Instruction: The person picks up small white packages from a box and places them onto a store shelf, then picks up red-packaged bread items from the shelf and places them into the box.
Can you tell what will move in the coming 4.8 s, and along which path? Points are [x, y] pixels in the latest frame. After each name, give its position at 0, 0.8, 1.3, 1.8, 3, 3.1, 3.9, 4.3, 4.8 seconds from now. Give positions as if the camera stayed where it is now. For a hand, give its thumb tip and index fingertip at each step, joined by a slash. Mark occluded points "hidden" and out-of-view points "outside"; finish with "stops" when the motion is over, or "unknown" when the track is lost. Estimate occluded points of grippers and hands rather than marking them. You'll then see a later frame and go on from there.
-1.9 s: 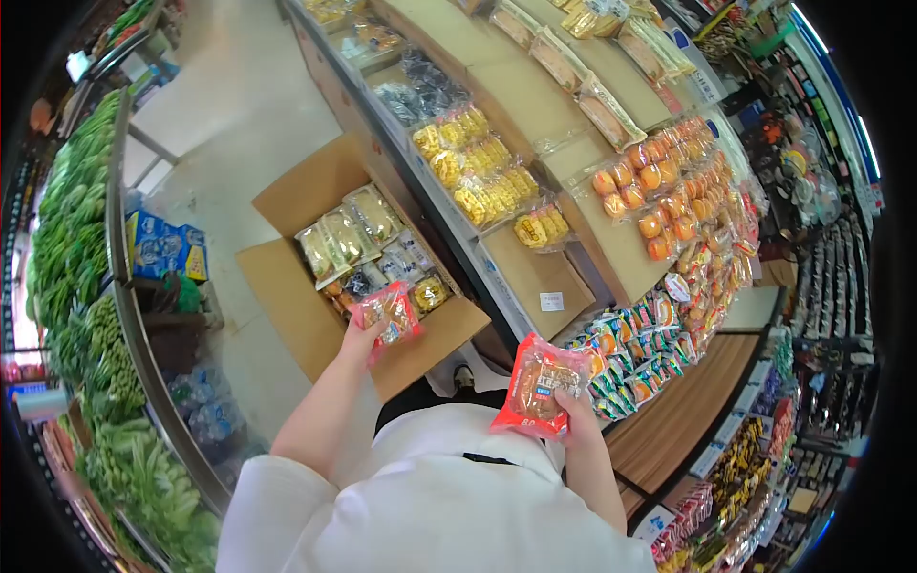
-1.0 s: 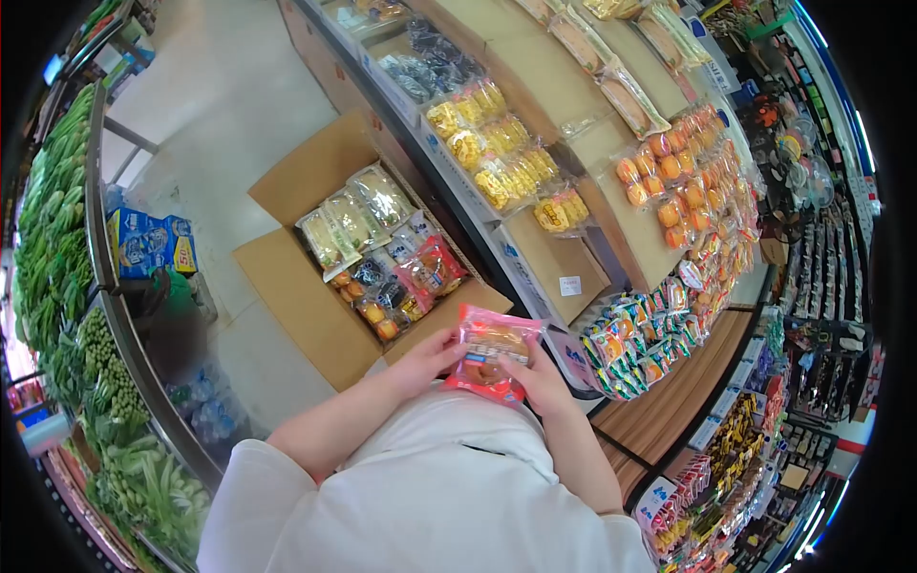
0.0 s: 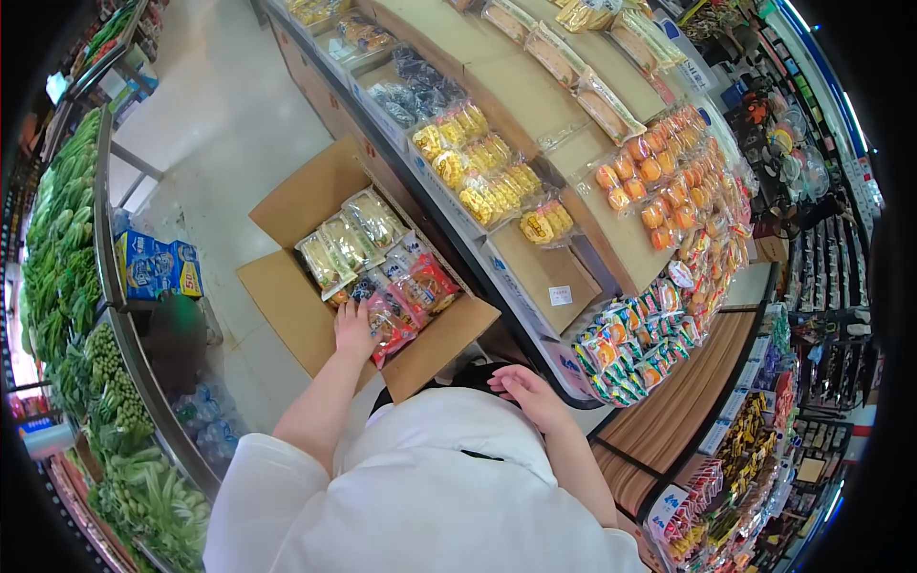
left hand: [380, 333]/[359, 298] [415, 350]/[416, 325] [452, 391]/[452, 353] [455, 447]/[456, 421] [316, 488]/[313, 481] [303, 496]/[305, 492] [235, 428]/[238, 426] [200, 386]/[203, 387] [183, 328]/[186, 329]
right hand: [506, 380]/[496, 375] [523, 396]/[515, 389] [566, 413]/[557, 404] [561, 476]/[558, 476] [487, 491]/[483, 488] [464, 480]/[462, 474] [343, 319]/[346, 313] [339, 282]/[343, 284] [333, 260]/[337, 264]

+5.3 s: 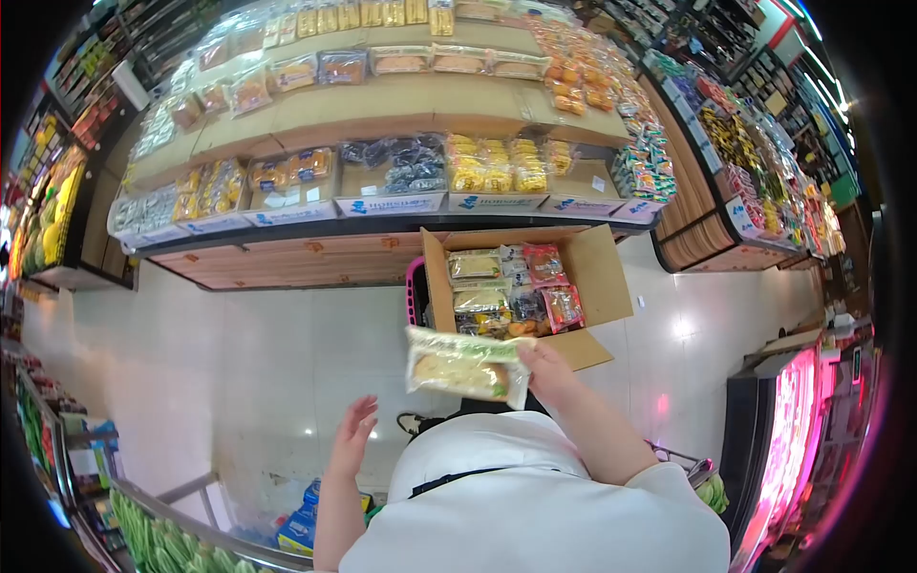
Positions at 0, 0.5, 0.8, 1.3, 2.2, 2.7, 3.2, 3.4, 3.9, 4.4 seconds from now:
white sandwich package: [466, 367] [400, 383] [393, 382] [393, 378] [293, 338] [270, 326] [301, 207] [335, 164] [371, 95] [394, 78]
white sandwich package: [480, 302] [480, 302] [480, 302] [480, 290] [322, 353] [288, 344] [308, 225] [338, 179] [372, 107] [395, 89]
left hand: [375, 421]/[371, 402] [375, 393]/[373, 377] [375, 395]/[367, 386] [377, 395]/[374, 387] [269, 360]/[275, 348] [259, 361]/[262, 342] [284, 233]/[285, 214] [317, 181]/[315, 163] [346, 111]/[350, 86] [370, 84]/[364, 78]
right hand: [518, 348]/[501, 346] [491, 299]/[483, 302] [502, 289]/[505, 289] [489, 289]/[491, 286] [338, 349]/[344, 330] [290, 340]/[308, 309] [321, 222]/[325, 193] [356, 172]/[360, 147] [392, 102]/[400, 79] [409, 87]/[416, 77]

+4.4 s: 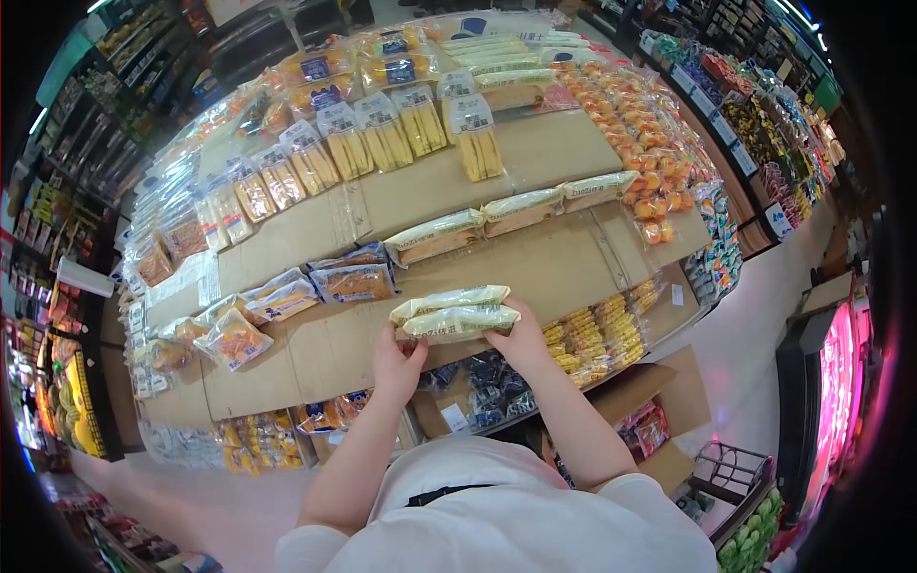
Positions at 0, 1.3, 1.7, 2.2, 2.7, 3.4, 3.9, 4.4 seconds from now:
white sandwich package: [449, 301] [445, 242] stops
white sandwich package: [458, 322] [451, 261] stops
white sandwich package: [572, 432] [572, 432] [572, 432] [572, 432] [572, 432] [576, 440] [596, 462] [472, 439]
left hand: [426, 342]/[406, 320] [391, 485]/[398, 478] [390, 534]/[396, 529] unknown
right hand: [485, 330]/[488, 303] [499, 434]/[495, 423] [496, 521]/[496, 513] [566, 516]/[567, 509] [578, 446]/[571, 444] [582, 438]/[577, 432] [583, 489]/[587, 464] [469, 459]/[478, 430]

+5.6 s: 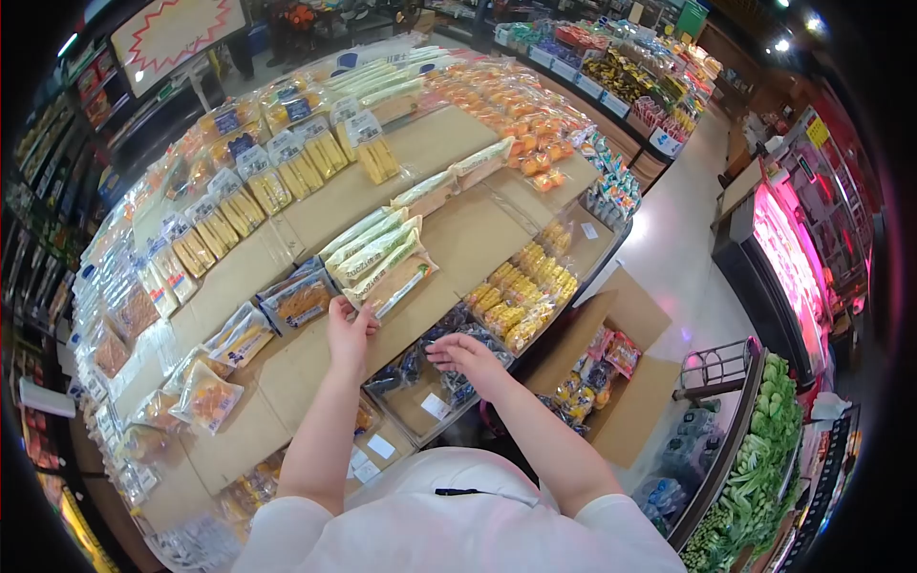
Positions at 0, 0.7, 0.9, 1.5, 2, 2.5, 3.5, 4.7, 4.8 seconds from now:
small dark snack packet: hidden hidden hidden hidden [576, 429] [576, 429] [581, 418] [417, 385] [418, 378]
left hand: [369, 307]/[358, 299] [360, 294]/[355, 293] [348, 287]/[350, 292] [340, 306]/[332, 296] [445, 383]/[444, 361] [537, 430]/[540, 423] [525, 481]/[527, 476] [435, 397]/[417, 385] [435, 393]/[419, 380]
right hand: [449, 347]/[436, 344] [415, 279]/[414, 253] [408, 272]/[405, 244] [417, 281]/[430, 245] [553, 409]/[546, 403] [595, 409]/[590, 411] [584, 421]/[587, 411] [602, 423]/[595, 424] [603, 426]/[598, 427]

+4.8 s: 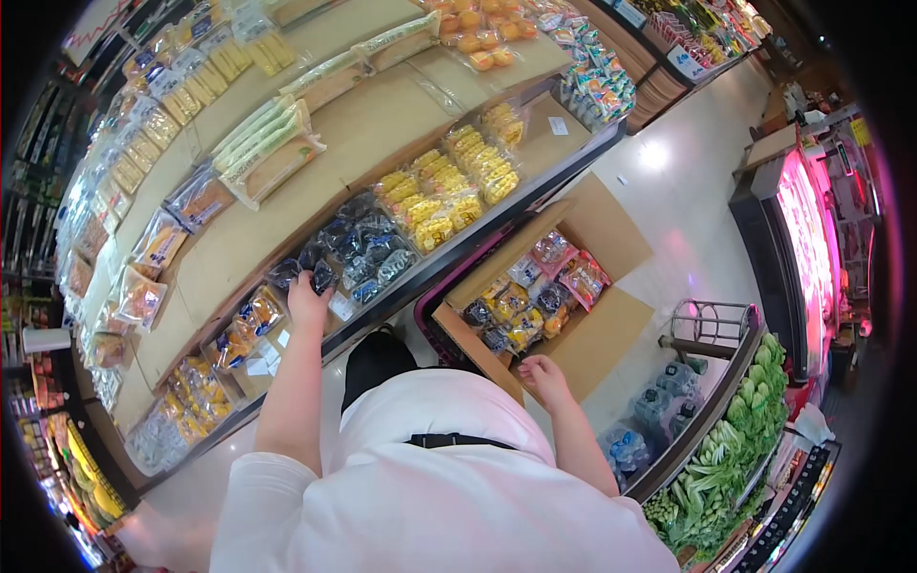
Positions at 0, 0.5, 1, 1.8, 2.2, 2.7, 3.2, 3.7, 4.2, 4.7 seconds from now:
small dark snack packet: [494, 338] [494, 338] [494, 338] [500, 339] [459, 358] [366, 359] [326, 296] [329, 290] stops
left hand: [331, 291]/[314, 276] [326, 279]/[303, 267] [316, 342]/[307, 327] [333, 398]/[331, 391] [412, 388]/[419, 377] [372, 367]/[361, 349] [329, 313]/[312, 295] [338, 302]/[314, 288] [320, 334]/[303, 314] [309, 404]/[301, 394]
right hand: [531, 364]/[525, 363] [517, 354]/[513, 353] [504, 335]/[499, 326] [508, 340]/[504, 336] [485, 381]/[473, 363] [447, 403]/[430, 398] [502, 352]/[493, 350] [519, 347]/[512, 348] [493, 316]/[485, 312] [478, 301]/[471, 298]

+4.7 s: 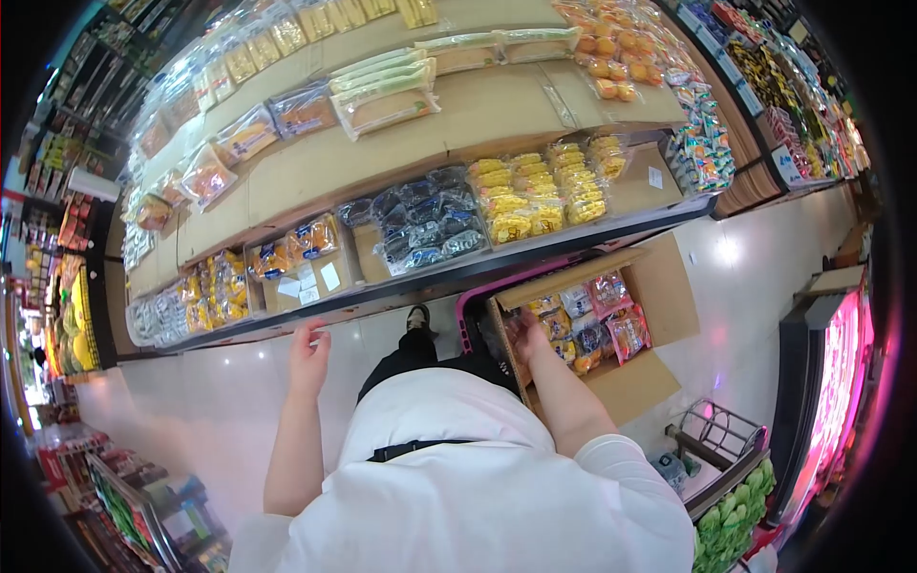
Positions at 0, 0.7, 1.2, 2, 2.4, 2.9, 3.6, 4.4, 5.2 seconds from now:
small dark snack packet: [516, 322] [534, 334] [466, 333] [389, 264] [389, 263] [397, 258] stops
small dark snack packet: [592, 338] [592, 338] [592, 338] [592, 338] [592, 338] [592, 338] [592, 338] [587, 337] [432, 326]
left hand: [327, 336]/[323, 324] [346, 344]/[347, 335] [458, 363]/[466, 326] [377, 277]/[390, 255] [372, 272]/[380, 256] [399, 269]/[395, 250] [386, 274]/[386, 262] [354, 346]/[357, 339] [425, 336]/[422, 307]
right hand: [524, 311]/[518, 306] [547, 339]/[540, 332] [493, 382]/[479, 359] [487, 360]/[475, 355] [505, 353]/[493, 347] [513, 358]/[501, 353] [589, 355]/[585, 352] [596, 337]/[592, 335] [458, 377]/[438, 344]

